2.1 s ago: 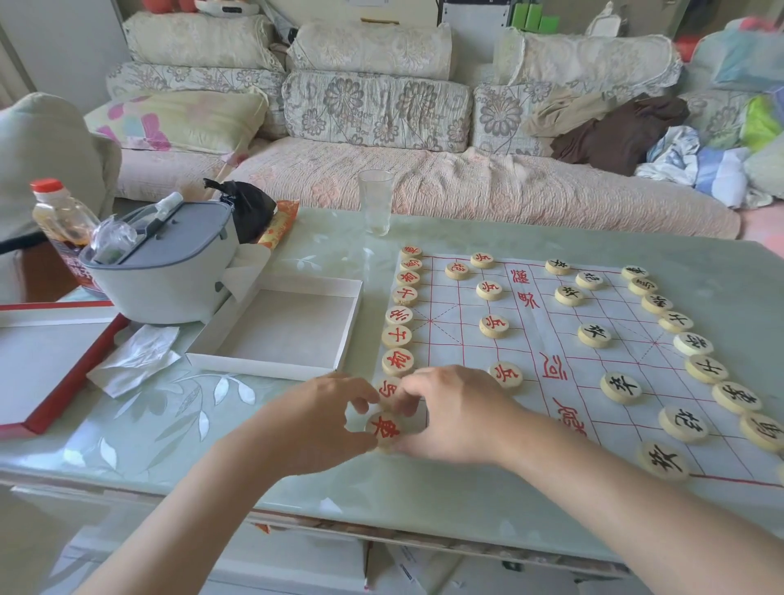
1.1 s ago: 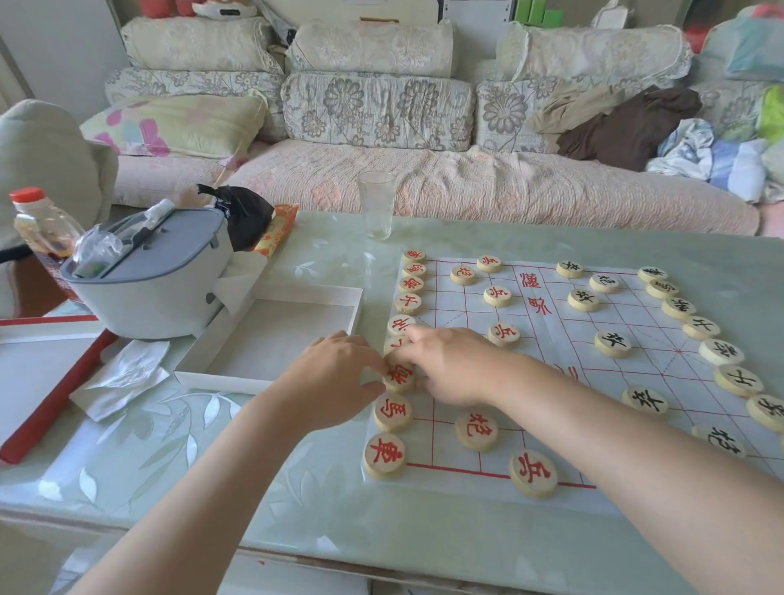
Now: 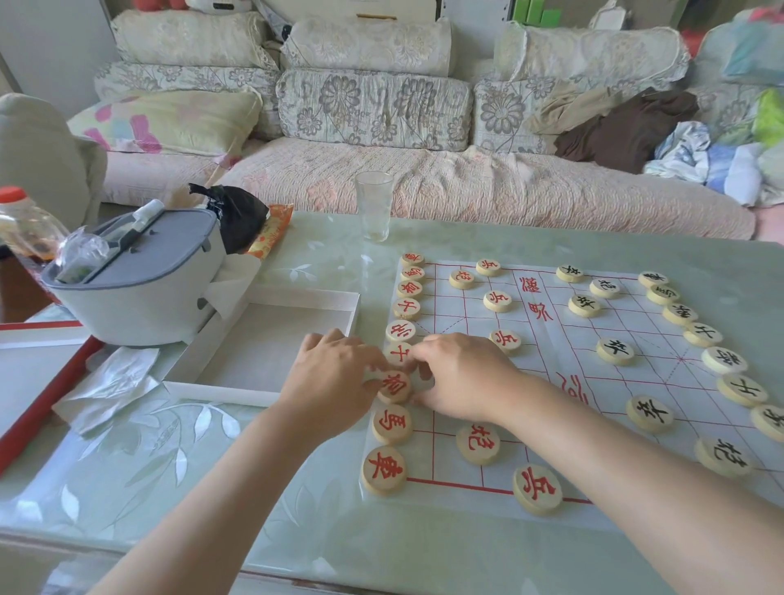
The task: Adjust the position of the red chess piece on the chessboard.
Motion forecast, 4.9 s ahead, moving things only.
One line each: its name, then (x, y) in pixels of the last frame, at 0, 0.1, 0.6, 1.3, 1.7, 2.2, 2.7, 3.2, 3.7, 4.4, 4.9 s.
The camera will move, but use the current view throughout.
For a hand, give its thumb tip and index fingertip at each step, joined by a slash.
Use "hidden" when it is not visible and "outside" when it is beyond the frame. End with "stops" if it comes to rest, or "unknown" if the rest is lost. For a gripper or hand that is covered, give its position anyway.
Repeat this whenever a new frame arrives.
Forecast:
left hand: (384, 370)/(391, 357) (394, 376)/(395, 364) (397, 387)/(400, 362) (379, 345)/(393, 335) (384, 346)/(397, 331) (386, 343)/(403, 326) (383, 344)/(402, 324) (386, 344)/(397, 330) (371, 334)/(393, 318) (375, 319)/(402, 310) (381, 321)/(406, 312)
right hand: (409, 389)/(400, 367) (410, 384)/(396, 366) (401, 388)/(399, 367) (421, 360)/(404, 342) (425, 352)/(408, 338) (416, 363)/(405, 337) (403, 359)/(400, 334) (401, 358)/(398, 337) (412, 336)/(406, 323) (403, 328)/(405, 316) (395, 333)/(401, 322)

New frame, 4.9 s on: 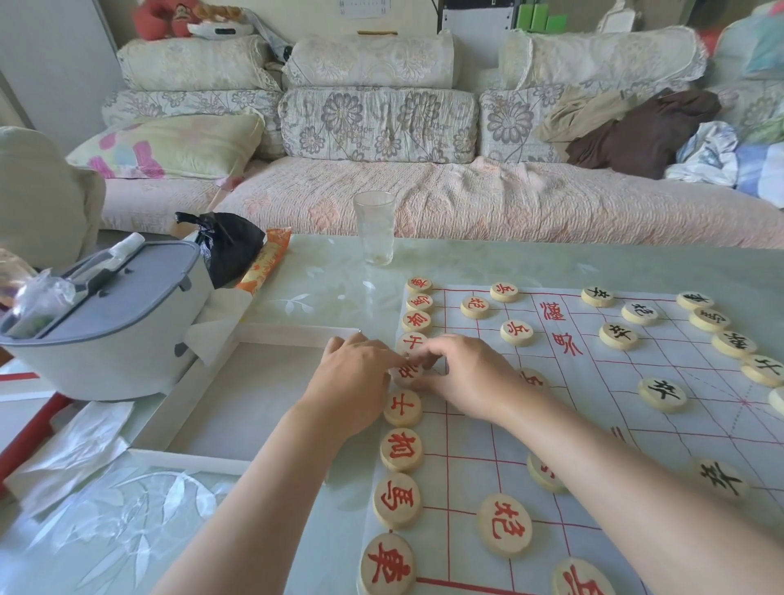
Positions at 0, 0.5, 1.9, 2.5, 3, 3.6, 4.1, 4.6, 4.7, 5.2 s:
left hand: (383, 364)/(412, 352) (395, 371)/(401, 351) (374, 341)/(406, 332) (399, 340)/(402, 330) (383, 319)/(395, 303) (388, 310)/(405, 298) (390, 315)/(403, 304) (394, 318)/(403, 307) (398, 319)/(403, 306) (400, 317)/(404, 305)
right hand: (399, 380)/(407, 363) (407, 379)/(407, 361) (420, 334)/(417, 329) (405, 344)/(406, 334) (433, 312)/(426, 307) (427, 316)/(420, 299) (426, 318)/(412, 302) (419, 323)/(412, 305) stops

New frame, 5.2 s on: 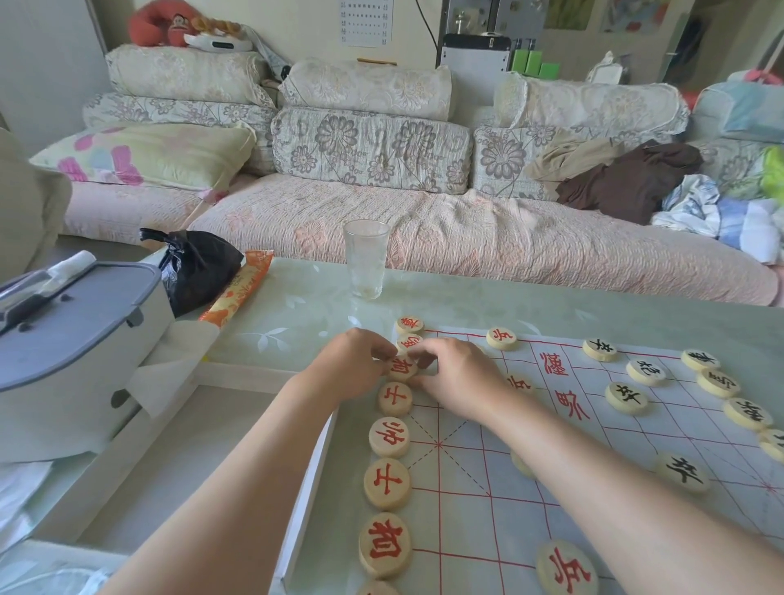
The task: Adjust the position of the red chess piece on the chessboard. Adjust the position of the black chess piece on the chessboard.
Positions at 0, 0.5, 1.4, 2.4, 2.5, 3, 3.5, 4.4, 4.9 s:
left hand: (389, 364)/(393, 349) (385, 342)/(392, 331) (381, 336)/(396, 320) (387, 340)/(398, 333) (389, 340)/(397, 332) (372, 327)/(392, 319) (370, 322)/(393, 313) (380, 321)/(396, 310) (397, 320)/(400, 315)
right hand: (407, 377)/(405, 351) (429, 343)/(419, 327) (413, 341)/(409, 320) (407, 344)/(403, 327) (403, 344)/(403, 327) (431, 320)/(406, 299) (428, 316)/(406, 300) (415, 322)/(406, 306) (410, 327)/(402, 312)

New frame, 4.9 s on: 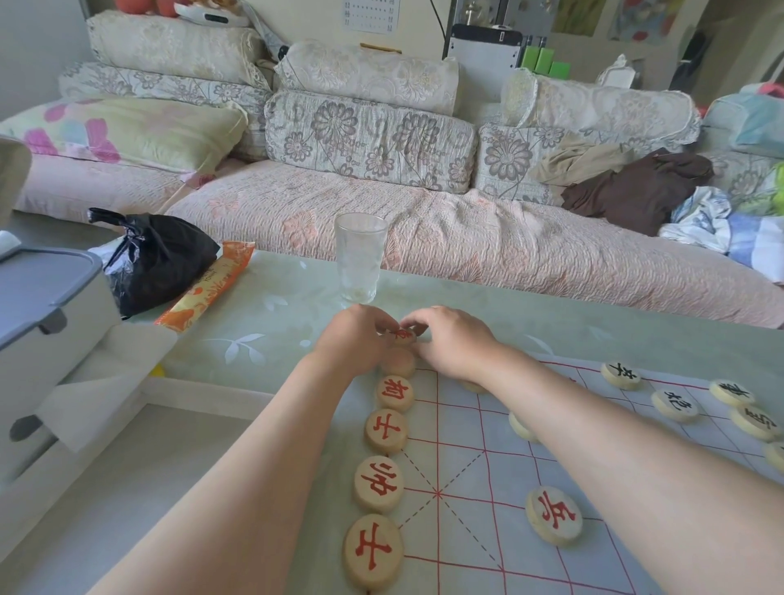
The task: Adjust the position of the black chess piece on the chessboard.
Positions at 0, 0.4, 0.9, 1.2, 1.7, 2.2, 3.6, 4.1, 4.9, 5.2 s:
left hand: (392, 331)/(396, 325) (392, 332)/(392, 318) (514, 358)/(520, 351) (756, 515)/(746, 489) outside outside outside outside outside outside
right hand: (407, 340)/(398, 322) (408, 339)/(400, 317) (544, 385)/(530, 368) outside/(780, 521) outside outside outside outside outside outside

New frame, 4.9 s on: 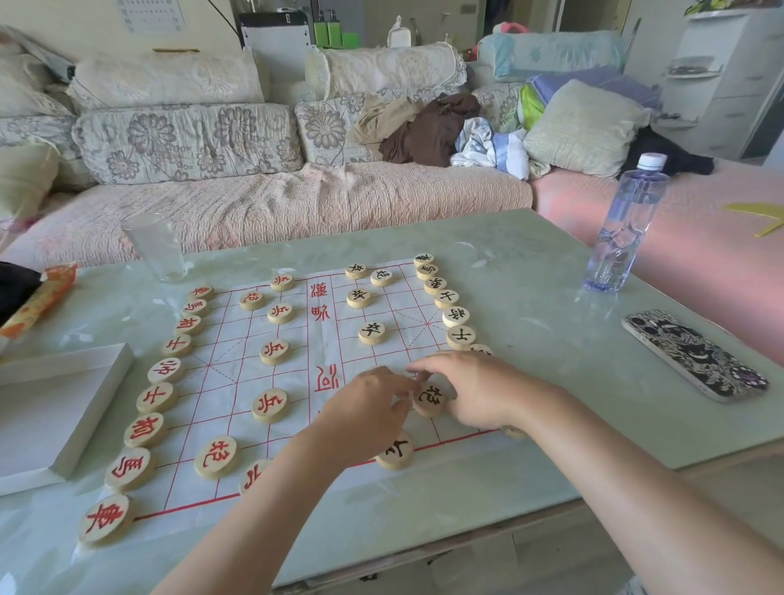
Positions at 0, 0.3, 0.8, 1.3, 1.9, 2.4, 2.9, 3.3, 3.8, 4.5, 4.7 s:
black chariot chess piece: (516, 431) (516, 431) (516, 431) (516, 431) (517, 416) (519, 414) (511, 413) stops
left hand: (405, 394)/(424, 387) (406, 394)/(424, 388) (419, 407)/(418, 381) (440, 394)/(439, 368) (506, 423)/(507, 390) (508, 418)/(513, 385) (517, 423)/(509, 395) (489, 393)/(488, 371) (485, 378)/(490, 355) (477, 375)/(483, 358) (475, 369)/(480, 349)
right hand: (448, 396)/(407, 363) (426, 409)/(408, 365) (420, 409)/(406, 379) (485, 369)/(467, 351) (521, 436)/(504, 397) (517, 429)/(512, 394) (517, 439)/(504, 393) (516, 388)/(517, 372) (514, 377)/(496, 368) (510, 375)/(491, 368) (508, 381)/(500, 367)

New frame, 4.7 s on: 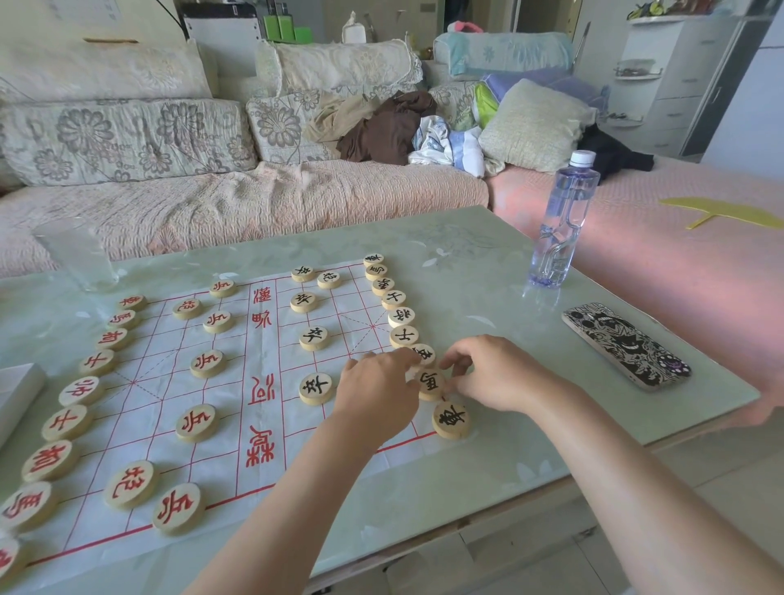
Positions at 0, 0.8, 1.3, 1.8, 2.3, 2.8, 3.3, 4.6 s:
left hand: (412, 373)/(418, 351) (410, 377)/(419, 353) (425, 386)/(424, 365) (402, 361)/(409, 349) (402, 360)/(409, 347) (399, 347)/(404, 331) (389, 355)/(401, 340) (385, 340)/(397, 323)
right hand: (447, 383)/(440, 368) (444, 382)/(428, 367) (443, 386)/(430, 370) (446, 351)/(413, 337) (438, 352)/(412, 339) (426, 358)/(415, 341) (424, 359)/(413, 338) (399, 328)/(408, 325)

